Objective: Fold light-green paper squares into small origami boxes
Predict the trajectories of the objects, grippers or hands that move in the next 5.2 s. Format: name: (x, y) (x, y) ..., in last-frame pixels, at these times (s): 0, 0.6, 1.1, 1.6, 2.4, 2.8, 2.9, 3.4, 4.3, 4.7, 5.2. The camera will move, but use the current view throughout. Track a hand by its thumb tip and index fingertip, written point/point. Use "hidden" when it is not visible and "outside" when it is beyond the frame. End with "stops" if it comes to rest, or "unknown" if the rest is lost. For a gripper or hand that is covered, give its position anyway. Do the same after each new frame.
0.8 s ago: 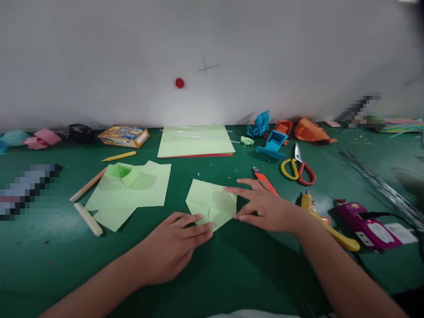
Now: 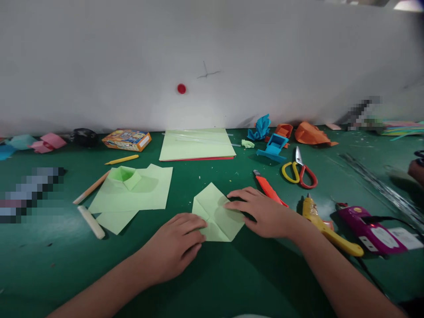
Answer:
light-green folded paper square: (217, 213) (213, 218) (212, 212) (212, 207) (212, 210) (210, 209) stops
left hand: (198, 241)/(205, 244) (193, 234)/(202, 228) (201, 236)/(207, 221) (197, 235)/(205, 215) (195, 246)/(207, 219) (195, 246)/(209, 219) (195, 246)/(209, 219) (201, 257)/(214, 226) unknown
right hand: (245, 216)/(224, 209) (236, 241)/(229, 231) (239, 226)/(228, 229) (235, 216)/(224, 220) (226, 229)/(222, 229) (219, 215)/(207, 198) (219, 214)/(207, 196) (218, 211)/(205, 199) (218, 210)/(207, 202) (217, 214)/(206, 199) (232, 218)/(227, 222)

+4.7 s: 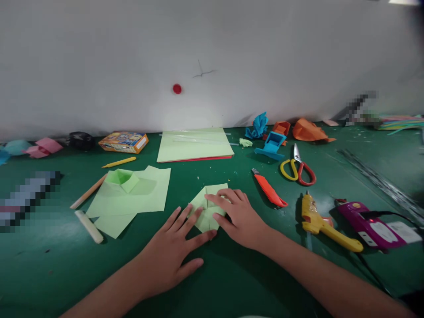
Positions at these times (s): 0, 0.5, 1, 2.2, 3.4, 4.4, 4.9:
light-green folded paper square: (209, 208) (210, 208) (210, 208) (214, 219) (208, 214) (210, 211) (206, 208)
left hand: (202, 259)/(216, 232) (201, 258)/(217, 233) (201, 259)/(216, 235) (191, 240)/(204, 233) (204, 249)/(210, 244) (198, 233)/(205, 231) (199, 235)/(205, 231)
right hand: (217, 214)/(205, 200) (231, 218)/(226, 222) (241, 203)/(234, 205) (240, 220)/(231, 222) (211, 237)/(217, 234) (220, 223)/(216, 224) (220, 216)/(215, 219)

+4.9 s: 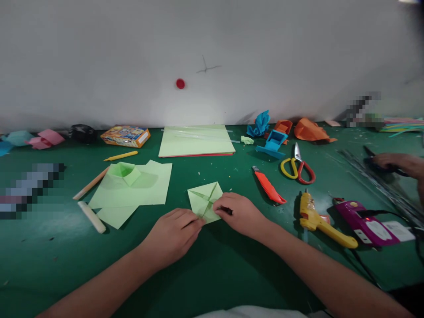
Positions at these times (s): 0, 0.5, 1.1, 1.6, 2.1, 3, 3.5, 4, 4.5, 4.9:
left hand: (199, 228)/(205, 224) (198, 229)/(203, 227) (197, 235)/(204, 230) (194, 234)/(208, 227) (193, 230)/(208, 229) (189, 228)/(207, 228) (188, 228)/(207, 228) (196, 236)/(207, 234) (195, 235)/(203, 234) (198, 238)/(199, 233)
right hand: (220, 210)/(215, 214) (219, 207)/(214, 209) (219, 207)/(215, 208) (216, 208)/(214, 208) (212, 219)/(210, 189) (236, 209)/(214, 192) (235, 209)/(217, 207) (220, 211)/(213, 204) (213, 235)/(204, 202) (211, 237)/(203, 202)

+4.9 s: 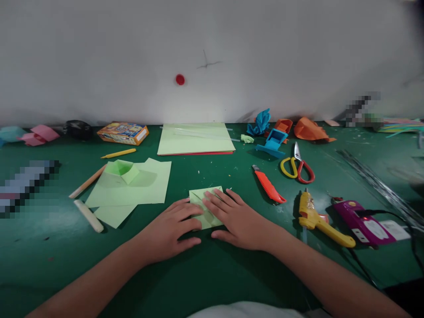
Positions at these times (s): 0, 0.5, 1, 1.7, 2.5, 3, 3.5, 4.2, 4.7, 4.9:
left hand: (198, 238)/(199, 233) (198, 227)/(202, 227) (194, 221)/(198, 222) (194, 219)/(201, 218) (193, 212)/(192, 218) (193, 213)/(193, 212) (194, 215)/(198, 211) (196, 220)/(198, 217) (194, 221)/(199, 216) (192, 223)/(199, 216)
right hand: (211, 236)/(203, 201) (212, 235)/(202, 207) (216, 225)/(204, 218) (219, 214)/(212, 214) (220, 210)/(213, 203) (222, 208)/(215, 206) (223, 207)/(216, 209) (225, 208)/(218, 210) stops

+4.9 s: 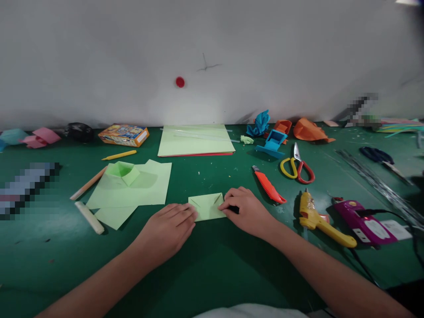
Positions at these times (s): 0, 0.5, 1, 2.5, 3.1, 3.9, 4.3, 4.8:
left hand: (193, 224)/(199, 217) (191, 222)/(198, 217) (192, 222)/(198, 217) (193, 224)/(200, 218) (190, 226)/(205, 219) (183, 238)/(202, 225) (170, 234)/(198, 225) (172, 229)/(197, 228)
right hand: (227, 208)/(220, 211) (223, 221)/(219, 219) (225, 217)/(217, 219) (230, 242)/(219, 213) (226, 240)/(211, 218) (224, 231)/(214, 221) (232, 221)/(222, 222) (236, 214)/(227, 216)

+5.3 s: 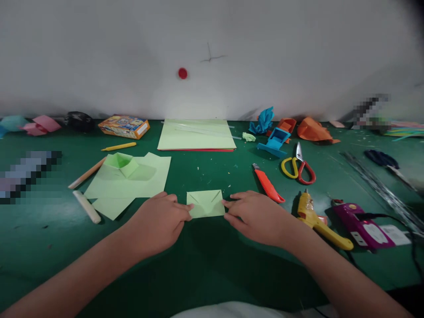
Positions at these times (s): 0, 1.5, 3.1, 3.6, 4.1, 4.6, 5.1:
left hand: (180, 217)/(189, 223) (195, 211)/(197, 215) (188, 228)/(205, 211) (196, 235)/(204, 211) (197, 229)/(207, 210) (194, 223)/(200, 212) (189, 215)/(199, 205)

